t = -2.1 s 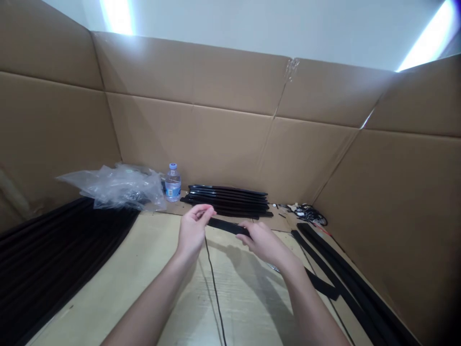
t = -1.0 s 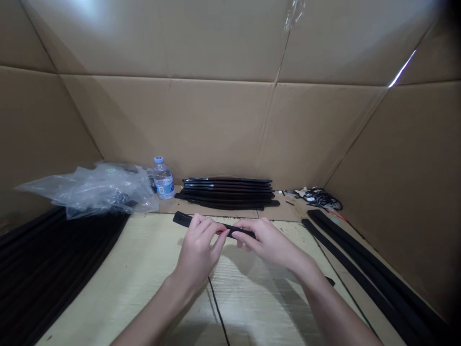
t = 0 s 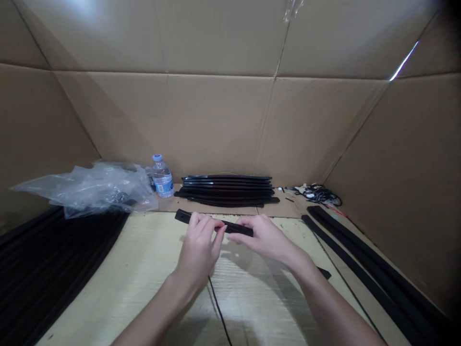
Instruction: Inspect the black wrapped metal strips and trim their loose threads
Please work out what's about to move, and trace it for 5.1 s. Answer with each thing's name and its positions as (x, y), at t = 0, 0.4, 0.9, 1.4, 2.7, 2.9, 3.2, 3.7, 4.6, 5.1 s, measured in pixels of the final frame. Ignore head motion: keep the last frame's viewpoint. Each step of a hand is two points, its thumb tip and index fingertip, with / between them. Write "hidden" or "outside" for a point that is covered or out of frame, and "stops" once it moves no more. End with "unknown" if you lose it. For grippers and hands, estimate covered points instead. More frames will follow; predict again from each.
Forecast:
curved black metal strip: (249, 233) (248, 233) (247, 232) (247, 231) (254, 232) (247, 231) (249, 226) (256, 234) (247, 241) (244, 243)
thin black cord: (215, 296) (214, 296) (215, 298) (214, 295) (183, 284) (196, 281) (229, 285) (216, 292) (211, 294) (206, 293)
left hand: (223, 229)/(226, 231) (223, 229)/(224, 230) (223, 228)/(224, 230) (222, 227)/(224, 229) (194, 217)/(192, 223) (203, 221)/(201, 227) (226, 227)/(229, 231) (216, 238)/(224, 246) (209, 231)/(214, 238) (212, 231)/(215, 240)
right hand: (230, 236)/(233, 235) (228, 234)/(229, 233) (230, 227)/(234, 237) (228, 230)/(233, 237) (238, 232)/(245, 235) (236, 231)/(241, 236) (237, 223)/(242, 230) (232, 227)/(240, 231) (222, 242)/(231, 243) (224, 243)/(214, 238)

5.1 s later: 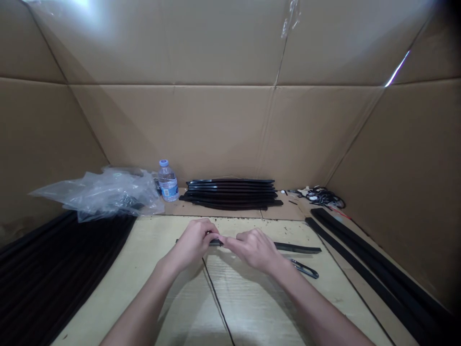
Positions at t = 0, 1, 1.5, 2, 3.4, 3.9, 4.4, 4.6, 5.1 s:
curved black metal strip: (249, 244) (250, 233) (249, 231) (240, 239) (268, 246) (258, 245) (255, 246) (258, 241) (260, 234)
thin black cord: (215, 293) (231, 288) (242, 287) (240, 288) (235, 306) (223, 307) (203, 304) (211, 301) (208, 295)
left hand: (218, 233)/(221, 242) (223, 237)/(227, 228) (225, 238)/(230, 224) (229, 236)/(228, 231) (233, 242)/(239, 245) (225, 231)/(231, 237) (208, 237)/(208, 239) (203, 238)/(204, 237) (211, 239)/(213, 236)
right hand: (230, 245)/(220, 240) (239, 235)/(231, 227) (241, 235)/(233, 227) (241, 243)/(234, 234) (239, 239)/(246, 243) (232, 247)/(235, 244) (239, 247)/(232, 243) (245, 243)/(235, 237) (248, 236)/(239, 226)

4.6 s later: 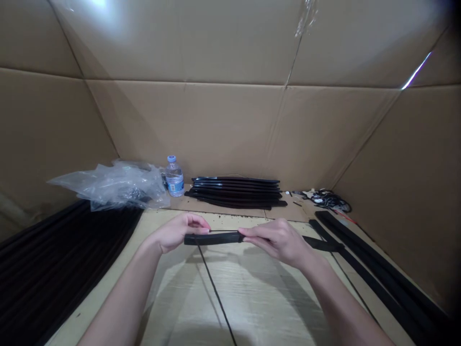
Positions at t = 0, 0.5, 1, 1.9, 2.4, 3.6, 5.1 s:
curved black metal strip: (262, 238) (265, 231) (263, 233) (260, 250) (261, 247) (267, 259) (259, 249)
thin black cord: (215, 291) (213, 286) (252, 286) (245, 288) (235, 288) (246, 302) (242, 296)
left hand: (209, 232)/(210, 231) (217, 233)/(218, 231) (242, 233)/(245, 224) (242, 228)/(248, 221) (236, 227)/(239, 222) (244, 247)/(245, 243) (236, 227)/(232, 240)
right hand: (250, 239)/(240, 233) (253, 232)/(244, 222) (251, 230)/(244, 218) (250, 229)/(245, 216) (245, 244)/(239, 216) (248, 256)/(252, 240) (251, 241)/(252, 215)

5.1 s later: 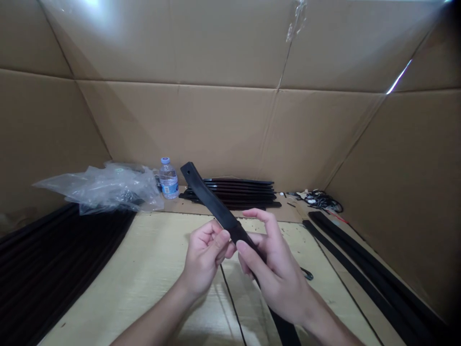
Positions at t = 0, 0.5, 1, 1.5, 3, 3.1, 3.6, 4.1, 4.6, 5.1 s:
curved black metal strip: (249, 251) (247, 247) (239, 245) (226, 259) (227, 237) (226, 243) (234, 248) (239, 248) (244, 258) (240, 258)
thin black cord: (231, 300) (226, 297) (219, 295) (212, 296) (208, 293) (208, 294) (211, 293) (216, 298) (220, 299) (221, 296)
left hand: (227, 229)/(224, 243) (224, 221)/(216, 237) (230, 228)/(226, 229) (215, 242)/(224, 228) (225, 235)/(214, 222) (226, 239)/(219, 226) (221, 221)/(208, 229) (233, 247)/(231, 242) (238, 241)/(234, 238) (227, 225)/(220, 240)
right hand: (241, 243)/(242, 217) (236, 236)/(239, 230) (230, 243)/(229, 240) (220, 271)/(221, 270) (228, 245)/(226, 226) (223, 257)/(222, 246) (232, 236)/(236, 246) (230, 247)/(241, 250) (239, 229)/(233, 243) (232, 233)/(240, 247)

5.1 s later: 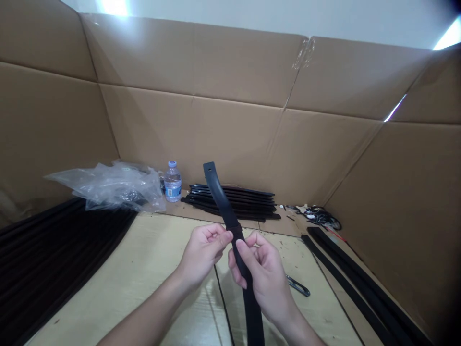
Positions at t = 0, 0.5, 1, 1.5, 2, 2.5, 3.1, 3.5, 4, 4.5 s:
left hand: (233, 231)/(224, 246) (231, 234)/(223, 240) (232, 254)/(237, 246) (233, 246)/(240, 243) (237, 248)/(239, 253) (228, 238)/(222, 242) (235, 260)/(232, 248) (234, 252)/(237, 244) (235, 238)/(232, 245) (233, 233)/(226, 247)
right hand: (238, 239)/(244, 254) (236, 243)/(240, 245) (230, 259)/(237, 259) (241, 238)/(232, 258) (241, 235)/(227, 251) (240, 244)/(242, 253) (228, 265)/(236, 263) (242, 239)/(235, 255) (241, 238)/(242, 255) (240, 239)/(241, 254)

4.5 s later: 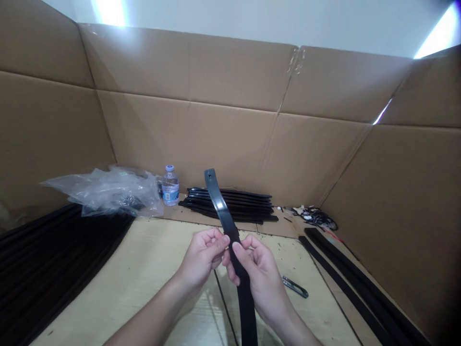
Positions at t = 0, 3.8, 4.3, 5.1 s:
curved black metal strip: (240, 266) hidden hidden (251, 345)
thin black cord: (225, 304) hidden hidden outside
right hand: (237, 241)/(238, 256) outside outside (275, 317)/(240, 334)

